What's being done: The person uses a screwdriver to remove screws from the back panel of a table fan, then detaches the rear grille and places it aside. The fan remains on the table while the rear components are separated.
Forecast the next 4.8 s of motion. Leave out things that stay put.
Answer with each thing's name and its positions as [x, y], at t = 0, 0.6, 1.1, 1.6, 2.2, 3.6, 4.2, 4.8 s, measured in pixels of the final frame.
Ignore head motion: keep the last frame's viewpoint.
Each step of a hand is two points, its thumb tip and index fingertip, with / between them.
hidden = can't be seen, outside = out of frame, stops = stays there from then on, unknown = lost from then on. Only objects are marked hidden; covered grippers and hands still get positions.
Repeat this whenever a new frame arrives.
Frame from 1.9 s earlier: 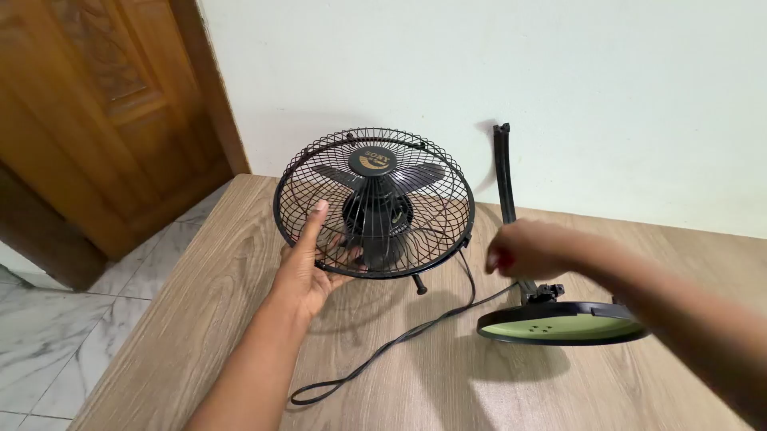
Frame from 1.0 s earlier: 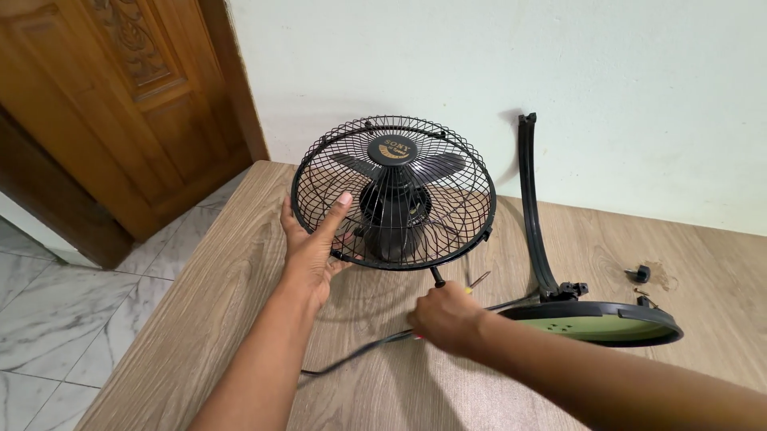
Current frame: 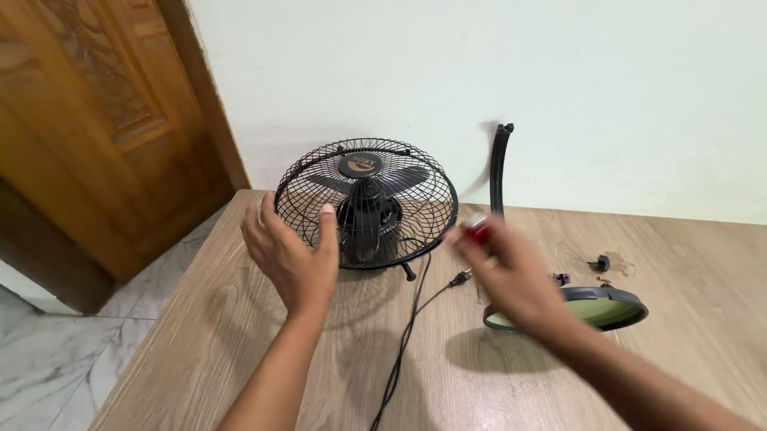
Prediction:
red and yellow screwdriver: [476, 230] [658, 274] [751, 171] [754, 187] outside [760, 209] [738, 215] [728, 209]
round green and black fan base with stand arm: [568, 310] [585, 315] [629, 259] [604, 213] [585, 194] [577, 195] [582, 199] [573, 203]
small metal screw: hidden hidden [618, 295] [618, 258] [611, 231] [661, 232] [670, 237] [671, 242]
small metal screw: hidden hidden [638, 292] [638, 253] [630, 222] [618, 221] [623, 226] [614, 225]
left hand: [329, 208]/[266, 191] [552, 338]/[543, 282] [592, 245]/[579, 230] [566, 185]/[549, 184] [542, 176]/[524, 175] [534, 180]/[518, 182] [539, 183]/[522, 185] [532, 183]/[515, 185]
right hand: [456, 241]/[458, 248] [676, 259]/[654, 265] outside/[747, 157] outside outside outside [744, 228]/[761, 179] [758, 224]/outside

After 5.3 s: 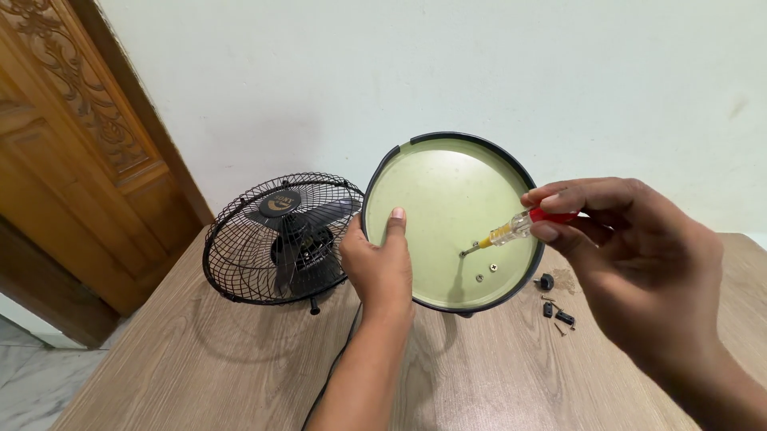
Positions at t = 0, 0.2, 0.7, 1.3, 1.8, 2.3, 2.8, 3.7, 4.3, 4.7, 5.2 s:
red and yellow screwdriver: [518, 227] [520, 225] [524, 234] [512, 243] [510, 228] [504, 223] [505, 237] [506, 225] [498, 228] [502, 228] [508, 227]
right hand: [549, 226]/[553, 205] [554, 224]/[551, 185] [538, 246]/[551, 206] [516, 256]/[522, 209] [537, 238]/[529, 200] [527, 225]/[529, 187] [518, 248]/[524, 223] [534, 234]/[526, 195] [525, 233]/[509, 204] [504, 235]/[515, 209] [528, 238]/[519, 201]

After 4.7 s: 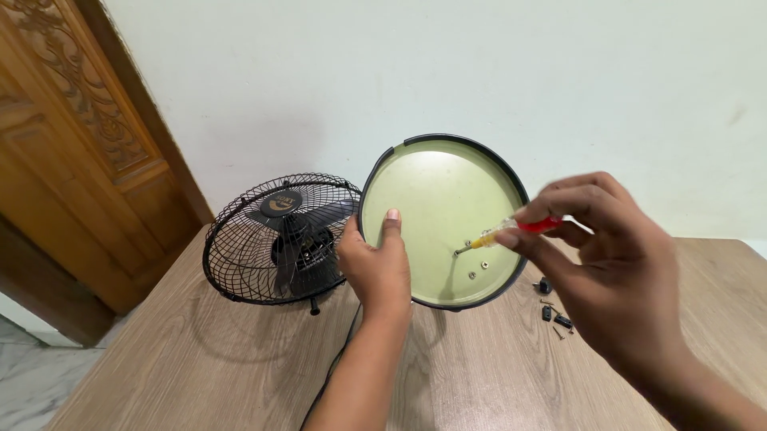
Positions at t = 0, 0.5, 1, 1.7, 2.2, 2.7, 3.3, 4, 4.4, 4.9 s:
red and yellow screwdriver: [506, 232] [511, 231] [504, 240] [510, 232] [506, 234] [512, 227] [506, 303] [498, 306] [500, 304] [503, 301]
round green and black fan base with stand arm: [445, 221] [445, 224] [440, 219] [442, 221] [442, 221] [444, 224] [453, 240] [457, 243] [459, 235] [459, 236]
small metal screw: [455, 253] [457, 255] [452, 250] [453, 251] [453, 249] [454, 253] [454, 274] [449, 275] [452, 266] [451, 268]
small metal screw: [467, 243] [469, 245] [464, 240] [465, 242] [465, 241] [467, 245] [464, 267] [461, 272] [464, 263] [463, 264]
left hand: [393, 212]/[384, 217] [395, 212]/[387, 216] [387, 211]/[380, 212] [391, 209]/[383, 210] [391, 211]/[382, 216] [395, 211]/[384, 217] [413, 219]/[401, 217] [423, 220]/[415, 223] [422, 238]/[420, 233] [421, 238]/[415, 229]
right hand: [507, 240]/[518, 213] [531, 243]/[522, 206] [519, 256]/[515, 219] [535, 243]/[534, 208] [521, 252]/[520, 218] [518, 219]/[524, 209] [509, 303]/[503, 310] [505, 297]/[502, 306] [500, 297]/[494, 307] [505, 279]/[489, 292]

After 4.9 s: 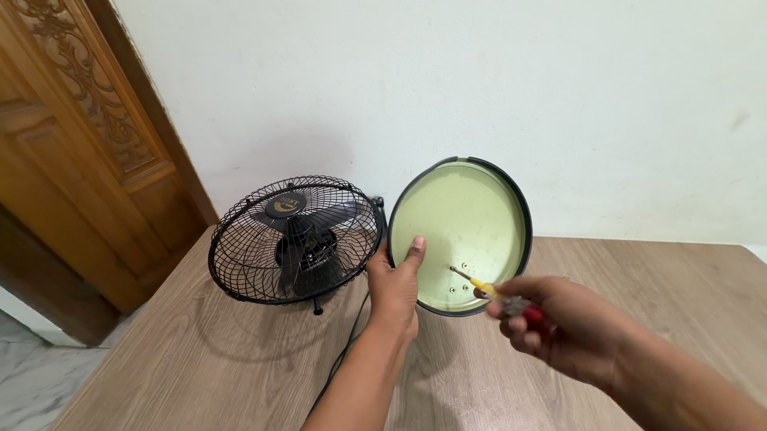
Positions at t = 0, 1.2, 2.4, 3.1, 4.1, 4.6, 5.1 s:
red and yellow screwdriver: [503, 302] [495, 302] [477, 293] [486, 305] [501, 310] [500, 307] [484, 288]
right hand: [505, 280]/[489, 292] [494, 308]/[486, 303] [482, 315]/[479, 298] [478, 306]/[477, 304] [488, 298]/[480, 289] [494, 287]/[476, 292] [493, 305]/[494, 282]

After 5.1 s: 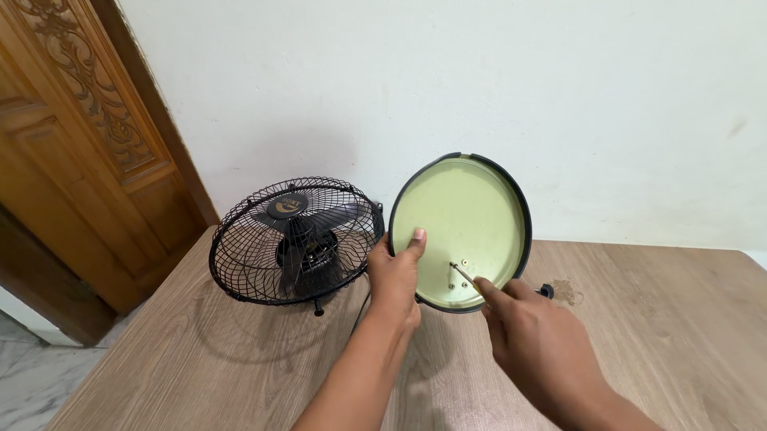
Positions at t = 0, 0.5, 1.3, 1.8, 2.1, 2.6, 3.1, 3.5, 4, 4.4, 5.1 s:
red and yellow screwdriver: [485, 291] [496, 299] [489, 295] [495, 304] [496, 308] [487, 295] [489, 297] [499, 301] [488, 267] [493, 267] [585, 344]
round green and black fan base with stand arm: [460, 232] [454, 233] [447, 231] [455, 235] [452, 233] [445, 231] [453, 233] [458, 233] [468, 236] [462, 234] [464, 253]
small metal screw: [452, 263] [447, 264] [440, 262] [447, 267] [445, 264] [438, 261] [446, 264] [451, 264] [459, 268] [504, 303] [556, 343]
small metal screw: [464, 261] [458, 261] [452, 259] [459, 264] [457, 262] [450, 259] [458, 261] [463, 262] hidden hidden [465, 284]
left hand: [421, 232]/[420, 226] [418, 231]/[416, 224] [411, 231]/[408, 223] [420, 233]/[418, 227] [417, 233]/[413, 224] [410, 230]/[407, 225] [417, 230]/[413, 223] [421, 232]/[419, 226] [430, 237]/[429, 233] [423, 235]/[421, 229] [426, 253]/[426, 250]
right hand: [494, 308]/[495, 285] [492, 297]/[484, 281] [489, 297]/[481, 284] [484, 296]/[477, 293] [494, 296]/[486, 298] [490, 299]/[478, 280] [487, 284]/[487, 303] [489, 306]/[499, 287] [457, 268]/[470, 285] [474, 272]/[484, 271] [555, 353]/[560, 352]

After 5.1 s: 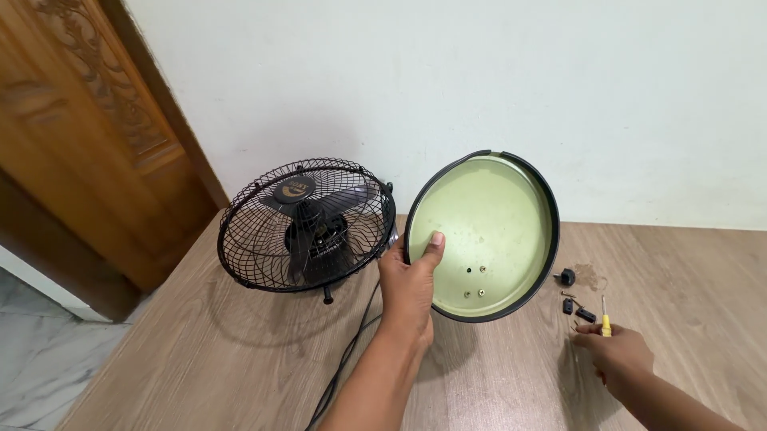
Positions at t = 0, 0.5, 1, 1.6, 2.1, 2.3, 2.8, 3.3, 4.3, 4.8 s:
red and yellow screwdriver: [606, 329] [618, 318] [520, 296] [528, 307] [514, 288] [524, 297] [518, 284] [515, 282] [525, 295] [496, 273]
round green and black fan base with stand arm: [482, 236] [482, 231] [471, 224] [470, 224] [472, 225] [465, 221] stops
small metal screw: [483, 268] [484, 264] [477, 257] [475, 259] [475, 257] [471, 252] stops
left hand: [441, 236]/[441, 232] [440, 233]/[438, 228] [429, 228]/[423, 222] [429, 230]/[425, 223] [434, 226]/[430, 220] stops
right hand: [574, 337]/[579, 337] [596, 296]/[594, 309] [509, 304]/[502, 274] [519, 283]/[504, 283] [517, 299]/[506, 271] [516, 284]/[499, 270] [512, 294]/[505, 284] [510, 286]/[508, 275] [521, 276]/[505, 283] [524, 303]/[497, 264]

